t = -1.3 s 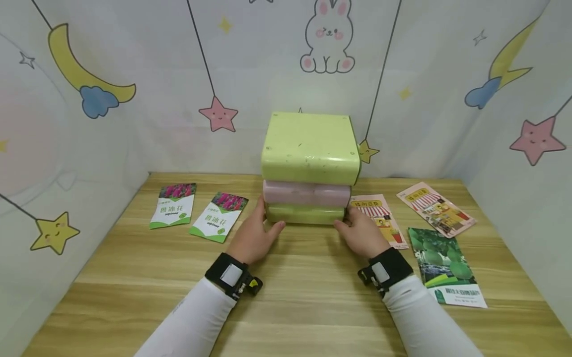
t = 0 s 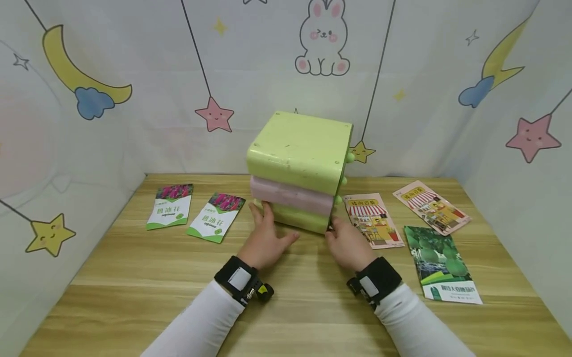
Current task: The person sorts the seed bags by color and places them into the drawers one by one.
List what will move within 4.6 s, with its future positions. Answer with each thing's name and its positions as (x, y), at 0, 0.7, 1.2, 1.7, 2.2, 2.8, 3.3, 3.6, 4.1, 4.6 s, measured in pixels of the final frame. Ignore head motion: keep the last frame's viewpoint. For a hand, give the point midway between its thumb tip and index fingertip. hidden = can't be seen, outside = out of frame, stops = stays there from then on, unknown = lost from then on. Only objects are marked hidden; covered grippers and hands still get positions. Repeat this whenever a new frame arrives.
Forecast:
green three-drawer cabinet: (299, 171) (291, 171) (290, 171) (294, 173) (297, 173) (305, 175) (311, 174) (311, 172) stops
green drawer with round knob: (336, 208) (319, 215) (319, 215) (319, 216) (320, 218) (317, 224) (312, 225) (309, 224) (307, 221) (306, 219)
left hand: (276, 213) (276, 215) (276, 214) (275, 215) (274, 215) (270, 213) (269, 206) (269, 204) stops
right hand: (321, 223) (305, 233) (343, 195) (337, 193) (338, 193) (337, 202) (337, 209) (337, 212) stops

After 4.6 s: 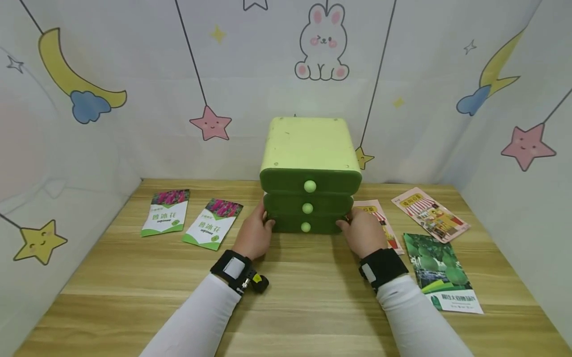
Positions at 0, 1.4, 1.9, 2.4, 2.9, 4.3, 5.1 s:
left hand: (269, 206) (274, 199) (268, 190) (273, 186) stops
right hand: (335, 221) (338, 226) (320, 233) (303, 235) stops

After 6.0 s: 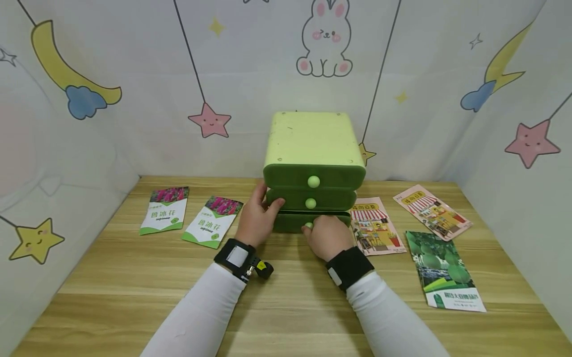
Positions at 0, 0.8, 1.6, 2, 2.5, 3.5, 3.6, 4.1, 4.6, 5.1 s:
green drawer with round knob: (309, 223) (309, 225) (309, 227) (309, 228) (309, 230) (309, 233) (309, 234) stops
right hand: (304, 233) (304, 237) (305, 241) (306, 243) (306, 247) (305, 253) (305, 254) (306, 258) (305, 262) (306, 263)

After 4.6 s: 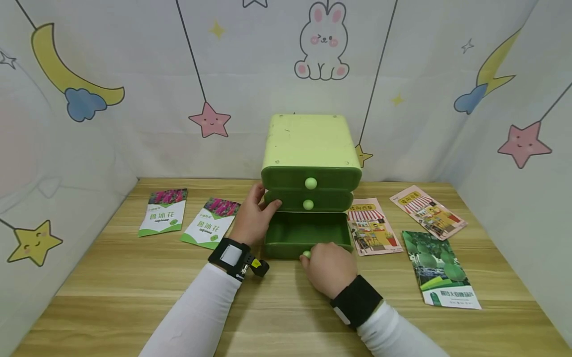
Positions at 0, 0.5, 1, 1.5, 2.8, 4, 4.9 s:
left hand: (272, 190) (272, 190) (271, 190) (271, 190) (270, 190) (271, 189) (255, 197)
right hand: (304, 262) (304, 263) (305, 267) (305, 270) (305, 275) (368, 233) (398, 223)

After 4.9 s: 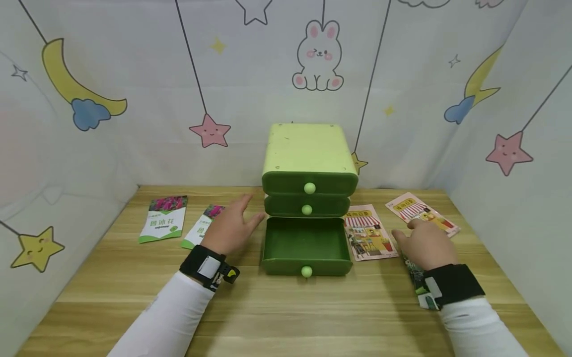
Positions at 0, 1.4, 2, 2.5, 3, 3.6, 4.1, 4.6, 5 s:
dark green gourd seed bag: (420, 278) (420, 278) (420, 278) (423, 274) (422, 273) (425, 276) (427, 275) (418, 261) (405, 249)
pink seed bag with striped awning: (422, 214) (422, 214) (422, 214) (422, 214) (420, 215) (412, 214) stops
left hand: (254, 203) (229, 209) (230, 212) (230, 215) (230, 217) unknown
right hand: (392, 227) (411, 249) (411, 251) (412, 252) (417, 247) (423, 246) (428, 241) (426, 225) (418, 214)

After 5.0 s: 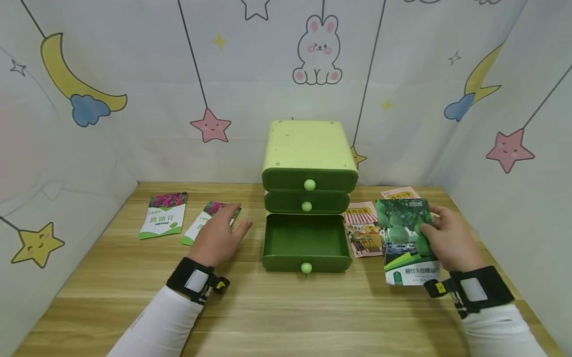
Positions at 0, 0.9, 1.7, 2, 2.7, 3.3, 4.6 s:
dark green gourd seed bag: (408, 242) (366, 251) (333, 252) (324, 251) (316, 251) (312, 251) (304, 253)
left hand: (243, 211) (261, 215) (283, 222) (289, 223) (291, 226) (290, 226) (282, 225)
right hand: (418, 211) (377, 219) (344, 220) (336, 220) (330, 221) (328, 223) (349, 218)

